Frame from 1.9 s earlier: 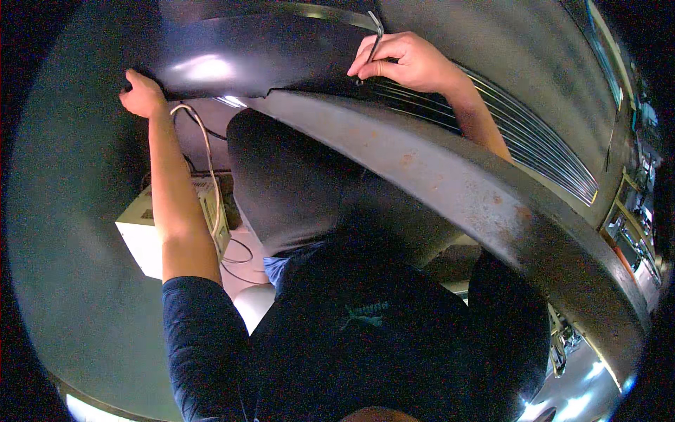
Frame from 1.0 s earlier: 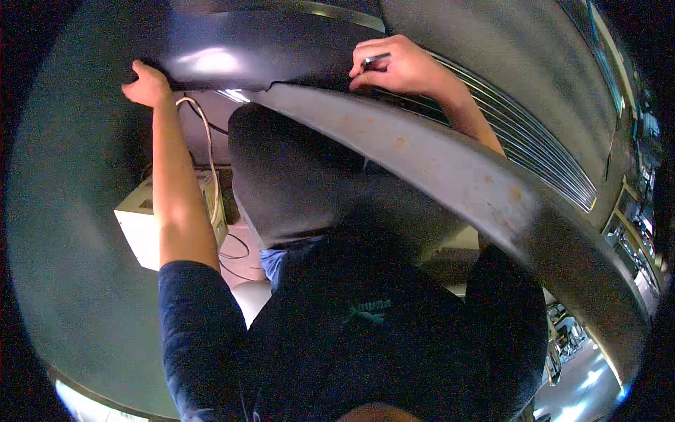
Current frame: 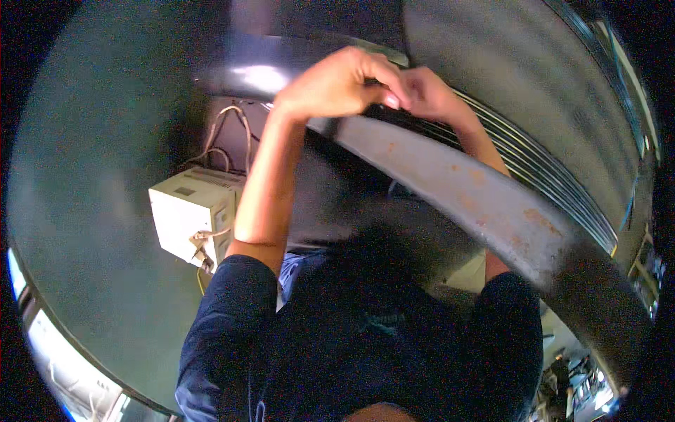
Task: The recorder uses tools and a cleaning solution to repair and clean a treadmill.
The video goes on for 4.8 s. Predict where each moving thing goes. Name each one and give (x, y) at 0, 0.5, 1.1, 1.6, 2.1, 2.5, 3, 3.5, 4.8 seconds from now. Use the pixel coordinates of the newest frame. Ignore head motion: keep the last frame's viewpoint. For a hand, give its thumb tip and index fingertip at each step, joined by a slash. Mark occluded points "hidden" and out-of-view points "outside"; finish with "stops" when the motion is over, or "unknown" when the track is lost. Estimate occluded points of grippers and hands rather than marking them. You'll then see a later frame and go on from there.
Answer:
metal hex key: hidden hidden (391, 95) (386, 108) (399, 107) (409, 106) (400, 112) (391, 106) (383, 116)
left hand: (383, 101)/(402, 99) (393, 106)/(377, 91) (384, 98)/(396, 93) (389, 95)/(402, 89) (375, 96)/(393, 101) (398, 115)/(401, 97) (392, 121)/(394, 102) (366, 90)/(396, 98) (390, 90)/(404, 90)
right hand: (391, 105)/(382, 91) (389, 107)/(388, 97) (385, 113)/(384, 99) (396, 114)/(383, 95) (387, 119)/(385, 104) (399, 119)/(390, 104) (397, 116)/(397, 101) (389, 120)/(384, 109) (389, 117)/(389, 106)

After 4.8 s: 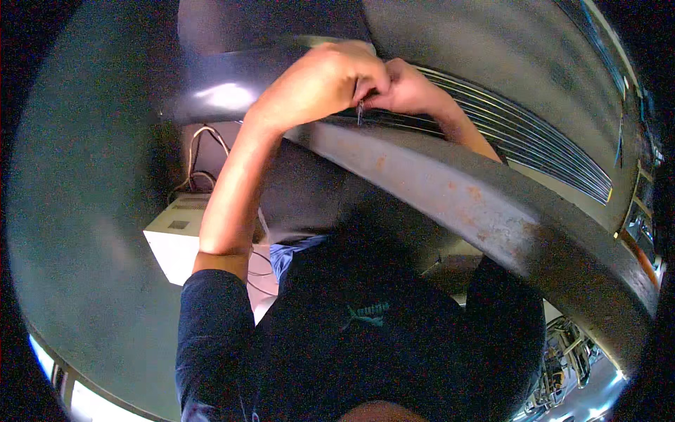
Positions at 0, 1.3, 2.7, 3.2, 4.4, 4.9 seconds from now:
metal hex key: (360, 111) (360, 101) hidden (380, 109) hidden hidden
left hand: (362, 85)/(377, 83) (377, 112)/(355, 93) (365, 99)/(373, 93) (366, 100)/(375, 97) (352, 99)/(362, 96) (327, 73)/(326, 60)
right hand: (365, 109)/(363, 96) (377, 111)/(364, 102) (395, 115)/(378, 105) (387, 115)/(375, 105) (374, 103)/(363, 95) (398, 105)/(398, 98)

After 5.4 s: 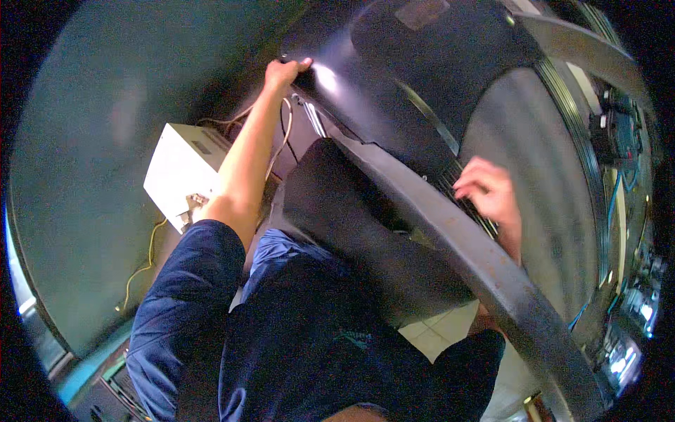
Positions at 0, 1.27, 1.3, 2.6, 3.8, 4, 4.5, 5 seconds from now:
left hand: (302, 61)/(288, 66) (321, 63)/(282, 63) (321, 63)/(278, 62) (287, 47)/(284, 43) stops
right hand: (465, 174)/(467, 174) (376, 66)/(375, 67) (364, 52)/(365, 53) (267, 41)/(278, 34) (273, 37)/(288, 34) (268, 40)/(279, 33) (268, 32)/(275, 32) (273, 38)/(275, 29)

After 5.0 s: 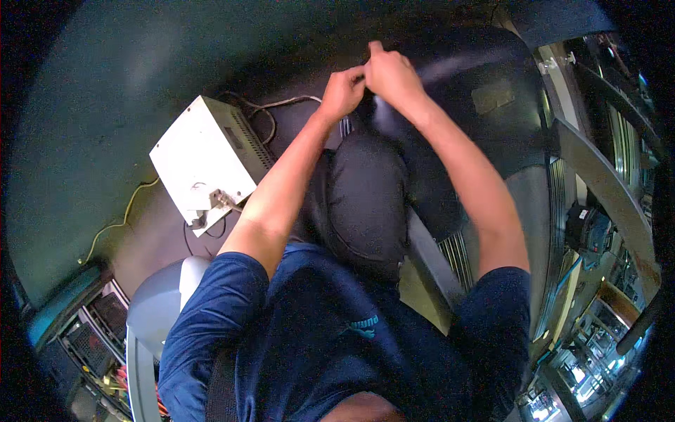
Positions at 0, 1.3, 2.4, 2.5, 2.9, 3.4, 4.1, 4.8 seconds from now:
left hand: (369, 77)/(371, 72) (363, 76)/(368, 72) (367, 79)/(360, 68) (369, 76)/(362, 67) (359, 77)/(361, 68) (367, 83)/(367, 75) (362, 80)/(359, 72) (363, 75)/(358, 69)
right hand: (370, 66)/(374, 55) (358, 70)/(362, 66) (362, 69)/(360, 62) (363, 67)/(363, 60) (360, 70)/(363, 65) (362, 72)/(365, 67) (360, 69)/(361, 60) (359, 69)/(367, 66)

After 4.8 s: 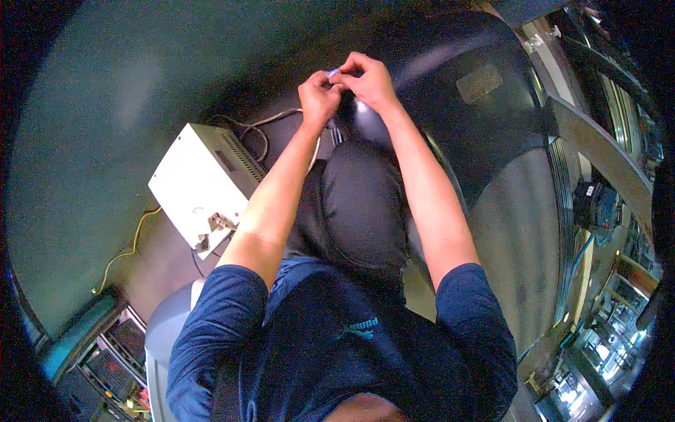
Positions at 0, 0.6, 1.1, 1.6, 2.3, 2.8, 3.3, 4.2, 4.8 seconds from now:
left hand: (342, 83)/(337, 78) (340, 86)/(347, 79) (340, 90)/(350, 84) (316, 141)/(314, 120) (299, 155)/(301, 138) (312, 145)/(313, 128) (308, 167)/(308, 153) (309, 161)/(310, 147) (351, 85)/(354, 80)
right hand: (336, 78)/(344, 73) (341, 73)/(346, 67) (340, 82)/(343, 72) (345, 72)/(353, 61) (345, 77)/(342, 64) (343, 58)/(354, 67) (339, 74)/(344, 68) (332, 69)/(349, 75) (348, 84)/(349, 70)

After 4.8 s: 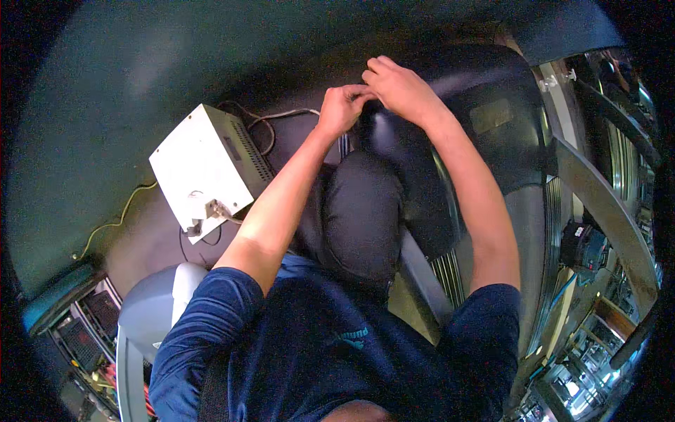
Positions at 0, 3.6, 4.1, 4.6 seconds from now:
right hand: (368, 93)/(370, 80) (365, 78)/(370, 75) (364, 94)/(363, 82) (361, 71)/(374, 80)

